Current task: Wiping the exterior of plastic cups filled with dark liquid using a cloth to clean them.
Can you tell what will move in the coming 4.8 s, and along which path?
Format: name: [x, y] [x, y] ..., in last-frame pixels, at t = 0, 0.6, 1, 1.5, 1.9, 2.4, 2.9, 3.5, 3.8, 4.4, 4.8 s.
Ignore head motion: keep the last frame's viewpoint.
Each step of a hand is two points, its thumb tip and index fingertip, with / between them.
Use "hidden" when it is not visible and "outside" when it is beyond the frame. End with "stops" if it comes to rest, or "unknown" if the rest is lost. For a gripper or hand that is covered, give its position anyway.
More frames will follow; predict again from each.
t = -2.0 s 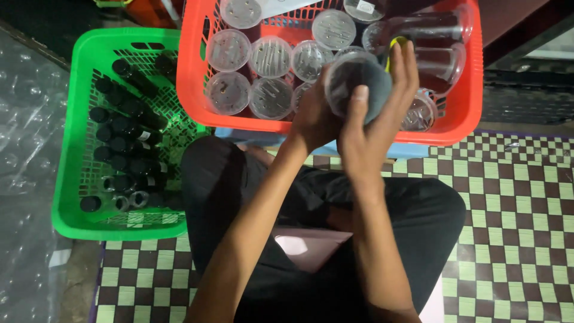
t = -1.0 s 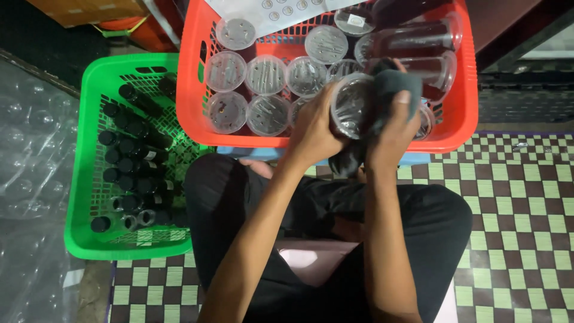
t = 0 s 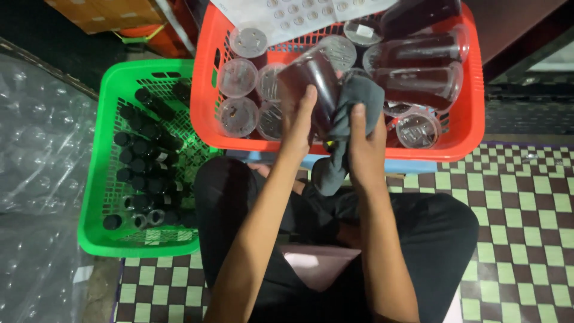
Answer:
sealed plastic cup of dark drink: [316, 90] [323, 97] [326, 85] [334, 106] [313, 83] [328, 98] [301, 92] [306, 82] [309, 82] [316, 90] [309, 81]
grey and yellow cloth: [352, 117] [351, 113] [335, 111] [380, 115] [320, 122] [356, 109] [344, 136] [334, 119] [319, 135] [362, 123] [323, 136]
left hand: [318, 86]/[296, 70] [313, 81]/[313, 68] [330, 79]/[314, 62] [321, 94]/[319, 78] [301, 80]/[300, 71] [315, 86]/[310, 74] [275, 72]/[306, 69] [283, 66]/[302, 69] [289, 70]/[330, 75] [307, 56]/[322, 73] [294, 76]/[322, 74]
right hand: [354, 106]/[356, 94] [345, 120]/[372, 92] [339, 118]/[361, 81] [395, 103]/[417, 94] [303, 136]/[311, 120] [346, 117]/[362, 91] [346, 133]/[333, 130] [316, 125]/[344, 94] [307, 140]/[337, 109] [354, 120]/[361, 107] [304, 139]/[333, 114]

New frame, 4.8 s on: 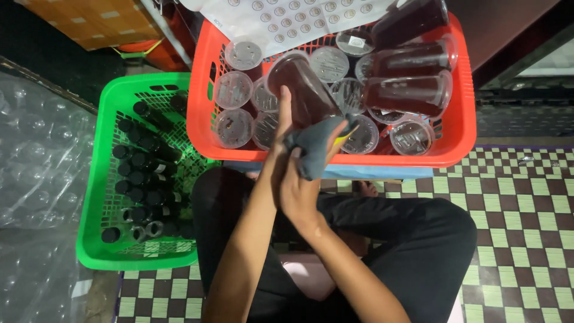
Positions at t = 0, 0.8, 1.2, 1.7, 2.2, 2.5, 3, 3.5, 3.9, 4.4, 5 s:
sealed plastic cup of dark drink: [303, 92] [296, 97] [301, 98] [307, 105] [302, 108] [295, 97] [301, 99] [303, 93] [304, 93] [385, 123] [382, 148]
grey and yellow cloth: [317, 145] [324, 127] [330, 132] [331, 143] [335, 133] [302, 143] [338, 131] [311, 138] [346, 123] [449, 144] [442, 138]
left hand: [288, 87]/[316, 84] [279, 77]/[312, 82] [282, 82]/[315, 85] [292, 78]/[320, 89] [283, 92]/[311, 85] [280, 86]/[308, 84] [284, 78]/[314, 82] [287, 79]/[326, 92] [282, 73]/[318, 78] [339, 136]/[315, 74] [367, 179]/[369, 125]
right hand: [299, 148]/[326, 124] [312, 157]/[326, 103] [311, 140]/[343, 100] [305, 155]/[343, 108] [327, 143]/[347, 107] [291, 157]/[298, 123] [338, 135]/[367, 108] [302, 149]/[310, 129] [326, 137]/[368, 109] [419, 140]/[467, 129] [410, 145]/[452, 118]

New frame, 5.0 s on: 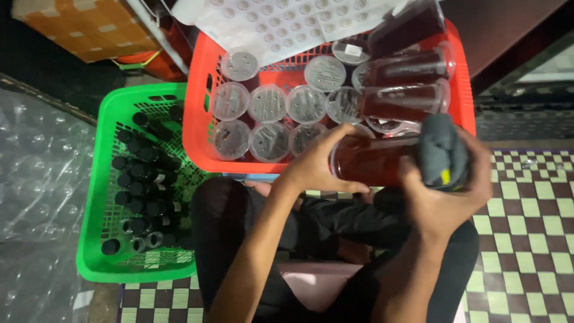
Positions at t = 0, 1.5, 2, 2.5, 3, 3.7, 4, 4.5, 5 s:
sealed plastic cup of dark drink: [380, 161] [344, 135] [324, 139] [327, 136] [327, 134] [332, 133] [337, 137] [342, 122] [325, 135]
grey and yellow cloth: [441, 153] [387, 124] [373, 148] [374, 141] [367, 135] [363, 136] [392, 136] [384, 132] [348, 136]
left hand: [366, 192]/[367, 138] [353, 166]/[349, 116] [340, 149]/[337, 125] [333, 141]/[332, 123] [336, 138]/[331, 101] [347, 144]/[334, 102] [337, 137]/[335, 108] [354, 151]/[332, 88] [333, 150]/[331, 112]
right hand: [409, 160]/[451, 132] [368, 145]/[379, 113] [367, 152]/[394, 110] [368, 141]/[390, 111] [358, 143]/[382, 109] [348, 143]/[371, 115] [386, 136]/[412, 112] [383, 141]/[409, 106] [335, 147]/[353, 108]

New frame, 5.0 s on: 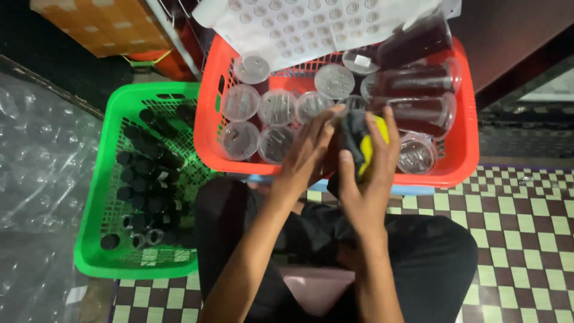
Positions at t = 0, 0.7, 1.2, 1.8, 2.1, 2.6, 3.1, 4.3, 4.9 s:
sealed plastic cup of dark drink: [334, 139] [328, 144] [346, 141] [344, 141] [348, 142] [337, 138] [336, 140] [319, 145] [338, 142]
grey and yellow cloth: [361, 140] [353, 142] [382, 138] [382, 140] [387, 140] [362, 145] [359, 141] [344, 139] [367, 142]
left hand: [340, 154]/[341, 117] [336, 133]/[339, 117] [336, 161]/[351, 115] [328, 157]/[347, 117] [334, 155]/[351, 115] [331, 136]/[341, 110] [333, 148]/[342, 116] [334, 151]/[334, 125] [326, 163]/[339, 118]
right hand: [346, 150]/[367, 113] [343, 155]/[353, 121] [379, 139]/[390, 116] [380, 139]/[389, 119] [388, 140]/[397, 122] [352, 148]/[380, 126] [357, 147]/[372, 114] [330, 155]/[336, 128] [360, 155]/[378, 118]

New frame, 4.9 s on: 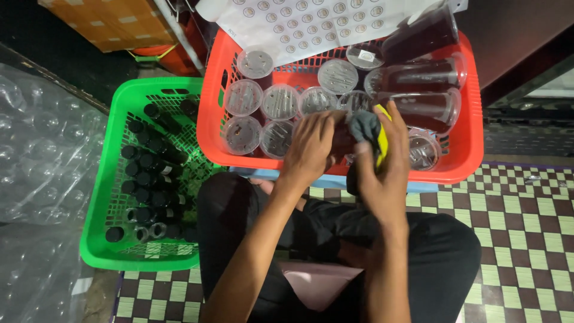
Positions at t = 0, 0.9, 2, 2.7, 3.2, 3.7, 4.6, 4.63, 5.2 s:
sealed plastic cup of dark drink: [339, 136] [341, 133] [326, 134] [349, 139] [342, 138] [345, 131] [345, 152] [347, 154] [324, 118]
grey and yellow cloth: [368, 135] [367, 135] [350, 133] [383, 132] [371, 132] [358, 151] [379, 141] [379, 143] [343, 134]
left hand: [327, 157]/[340, 111] [341, 155]/[343, 111] [338, 148]/[339, 115] [339, 126]/[354, 116] [329, 141]/[345, 114] [345, 145]/[333, 106] [351, 142]/[360, 131] [351, 142]/[361, 130] [313, 117]/[310, 96]
right hand: [361, 148]/[379, 111] [362, 153]/[395, 109] [323, 146]/[357, 106] [380, 138]/[403, 98] [366, 139]/[393, 112] [363, 143]/[376, 117] [376, 138]/[377, 123] [380, 137]/[377, 128] [332, 147]/[362, 123]

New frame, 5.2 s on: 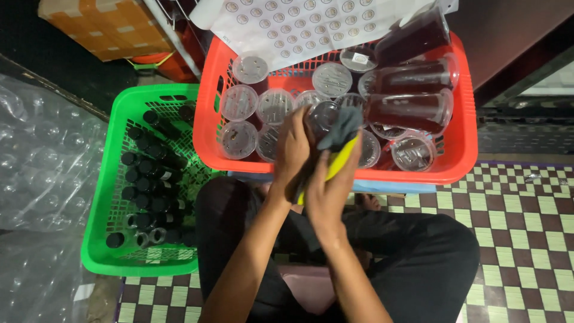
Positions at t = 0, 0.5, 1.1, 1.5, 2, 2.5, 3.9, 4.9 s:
sealed plastic cup of dark drink: [323, 124] [340, 150] [337, 139] [315, 122] [334, 135] [290, 123] [313, 128] [311, 134]
grey and yellow cloth: [341, 140] [378, 138] [370, 137] [342, 136] [363, 139] [319, 141] [340, 140] [339, 145]
left hand: [312, 123]/[309, 103] [335, 138]/[344, 126] [336, 143]/[334, 118] [324, 136]/[304, 103] [337, 149]/[324, 109] [309, 139]/[280, 104] [308, 131]/[299, 105] [296, 123]/[296, 102]
right hand: [330, 153]/[358, 129] [372, 138]/[384, 122] [361, 142]/[380, 115] [329, 151]/[355, 124] [350, 141]/[361, 119] [313, 154]/[329, 118] [331, 144]/[351, 114] [333, 148]/[343, 120]

